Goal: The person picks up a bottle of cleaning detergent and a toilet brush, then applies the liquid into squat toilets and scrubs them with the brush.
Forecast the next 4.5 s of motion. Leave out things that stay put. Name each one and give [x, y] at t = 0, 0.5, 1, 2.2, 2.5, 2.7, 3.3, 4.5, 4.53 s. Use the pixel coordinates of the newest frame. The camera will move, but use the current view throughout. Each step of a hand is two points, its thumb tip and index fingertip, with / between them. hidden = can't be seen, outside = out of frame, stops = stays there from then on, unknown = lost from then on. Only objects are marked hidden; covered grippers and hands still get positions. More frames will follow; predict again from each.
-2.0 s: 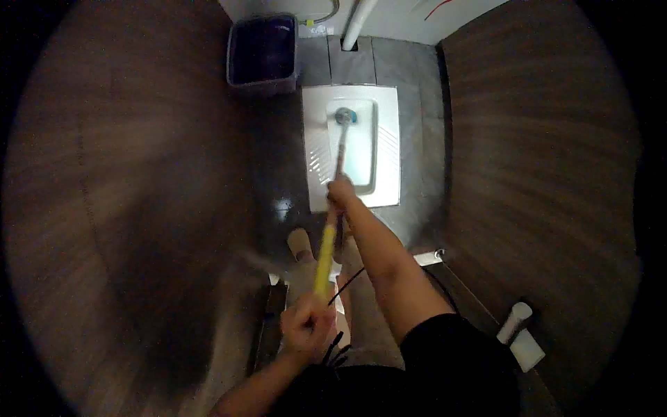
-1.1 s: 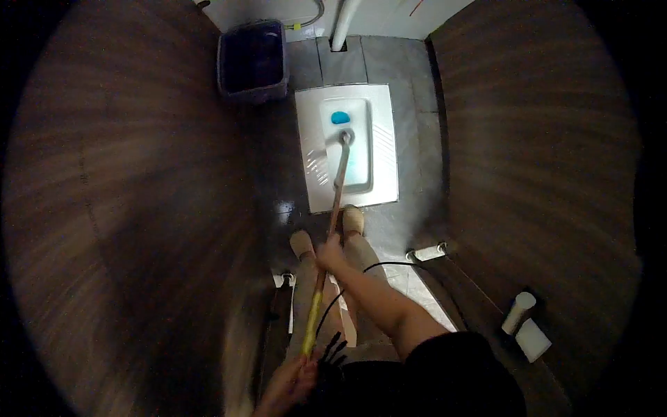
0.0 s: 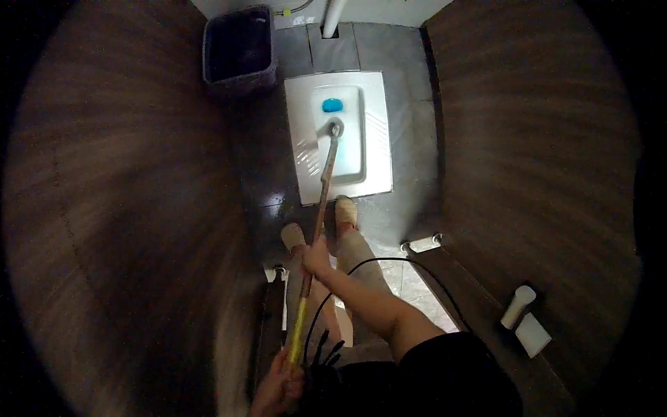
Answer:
long-handled toilet brush with yellow grip: [316, 240] [311, 251] [321, 210] [329, 222] [285, 227] [310, 212] [333, 223] [286, 256] [278, 247]
right hand: [296, 227]/[306, 220] [294, 227]/[305, 208] [306, 174]/[324, 151] [316, 180]/[327, 163] [274, 198]/[288, 171] [301, 169]/[313, 148] [318, 185]/[332, 167] [272, 215]/[289, 189] [269, 206]/[286, 181]

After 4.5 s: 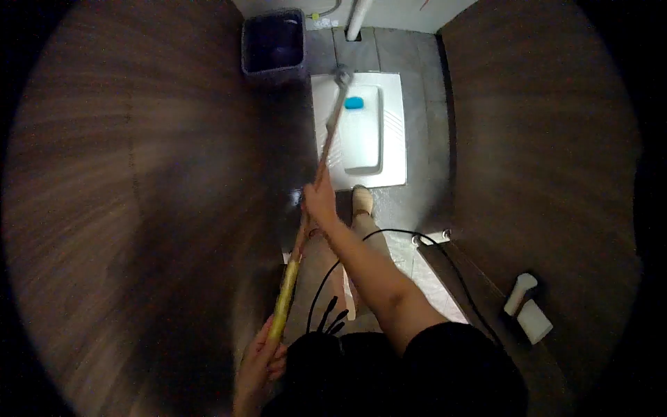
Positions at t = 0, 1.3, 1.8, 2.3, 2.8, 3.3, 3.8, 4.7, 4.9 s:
long-handled toilet brush with yellow grip: [310, 199] [304, 295] [363, 292] [420, 222] [396, 250] [396, 238] [402, 224] [403, 227] [399, 180]
left hand: [270, 329]/[265, 309] [260, 374]/[258, 359] [307, 393]/[300, 373] [451, 287]/[444, 278] unknown
right hand: [302, 169]/[317, 150] [291, 271]/[304, 249] [344, 243]/[355, 241] [413, 215]/[407, 220] [396, 316]/[401, 302] [392, 313]/[407, 288] [413, 272]/[413, 258] [416, 285]/[418, 264] [411, 228]/[415, 210]

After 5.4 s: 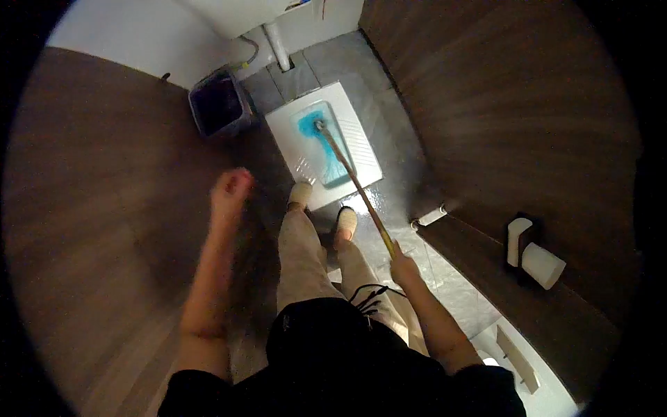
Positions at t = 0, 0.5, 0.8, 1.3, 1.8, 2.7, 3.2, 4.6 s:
long-handled toilet brush with yellow grip: [362, 193] [360, 228] [327, 180] [321, 196] [355, 277] [359, 316] [405, 352] [441, 335]
white detergent bottle: outside outside hidden hidden [188, 249] [261, 227] [333, 253] [485, 349]
wooden stall door: [430, 349] [430, 349] [430, 349] [430, 349] outside outside outside outside
right hand: [383, 248]/[388, 226] [391, 292]/[395, 275] [349, 235]/[355, 217] [336, 243]/[345, 221] [374, 323]/[378, 307] [375, 367]/[381, 351] [415, 387]/[419, 376] [427, 342]/[420, 340]

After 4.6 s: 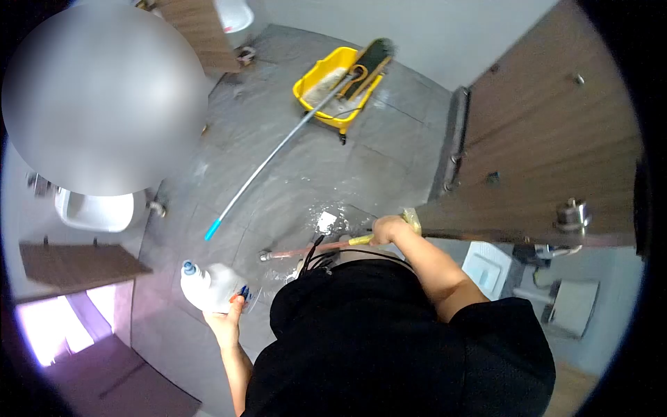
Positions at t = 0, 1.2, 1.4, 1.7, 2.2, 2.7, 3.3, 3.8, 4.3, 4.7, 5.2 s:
long-handled toilet brush with yellow grip: [333, 245] [440, 196] [430, 183] [440, 165] [439, 179] [472, 112] [501, 99] [511, 114] [513, 94] [512, 81] [510, 81]
white detergent bottle: [215, 288] [562, 72] [569, 84] [566, 75] [540, 45] outside [517, 45] [553, 89] [557, 97] [565, 105] [565, 104]
wooden stall door: [516, 68] [516, 68] [556, 56] [552, 46] [533, 19] outside outside outside hidden hidden hidden
left hand: [231, 279]/[219, 270] [565, 70]/[564, 63] [571, 82]/[574, 77] [566, 74]/[571, 69] [537, 42]/[540, 41] outside [519, 44]/[521, 42] [555, 89]/[558, 91] [560, 98]/[564, 104] [570, 108]/[571, 113] [570, 106]/[573, 114]
right hand: [367, 228]/[374, 220] [451, 216]/[451, 220] [439, 202]/[440, 208] [452, 185]/[451, 191] [447, 190]/[444, 195] [472, 131]/[469, 134] [500, 93]/[498, 99] [513, 112]/[510, 115] [518, 94]/[513, 99] [515, 82]/[513, 86] [513, 80]/[510, 84]

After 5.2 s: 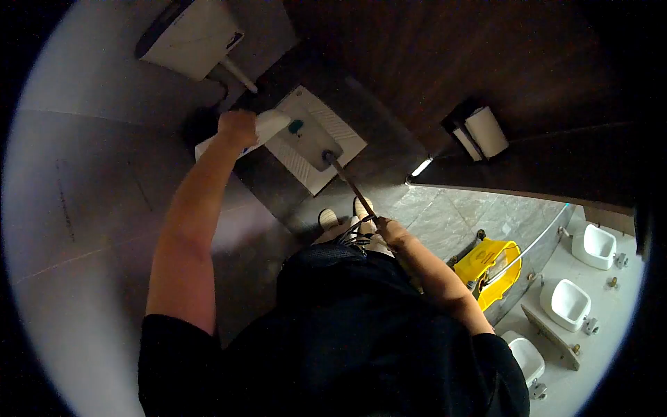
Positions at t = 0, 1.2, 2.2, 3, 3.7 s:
long-handled toilet brush with yellow grip: [370, 212] [366, 203] [371, 200] [329, 145] [343, 128]
white detergent bottle: [245, 133] [243, 107] [235, 102] [133, 2] [177, 4]
left hand: [244, 123]/[241, 104] [249, 95]/[248, 80] [228, 90]/[211, 78] outside/[116, 3] [268, 94]/[267, 97]
right hand: [364, 212]/[365, 209] [365, 210]/[365, 203] [365, 209]/[367, 200] [335, 164]/[336, 156] [339, 135]/[343, 134]

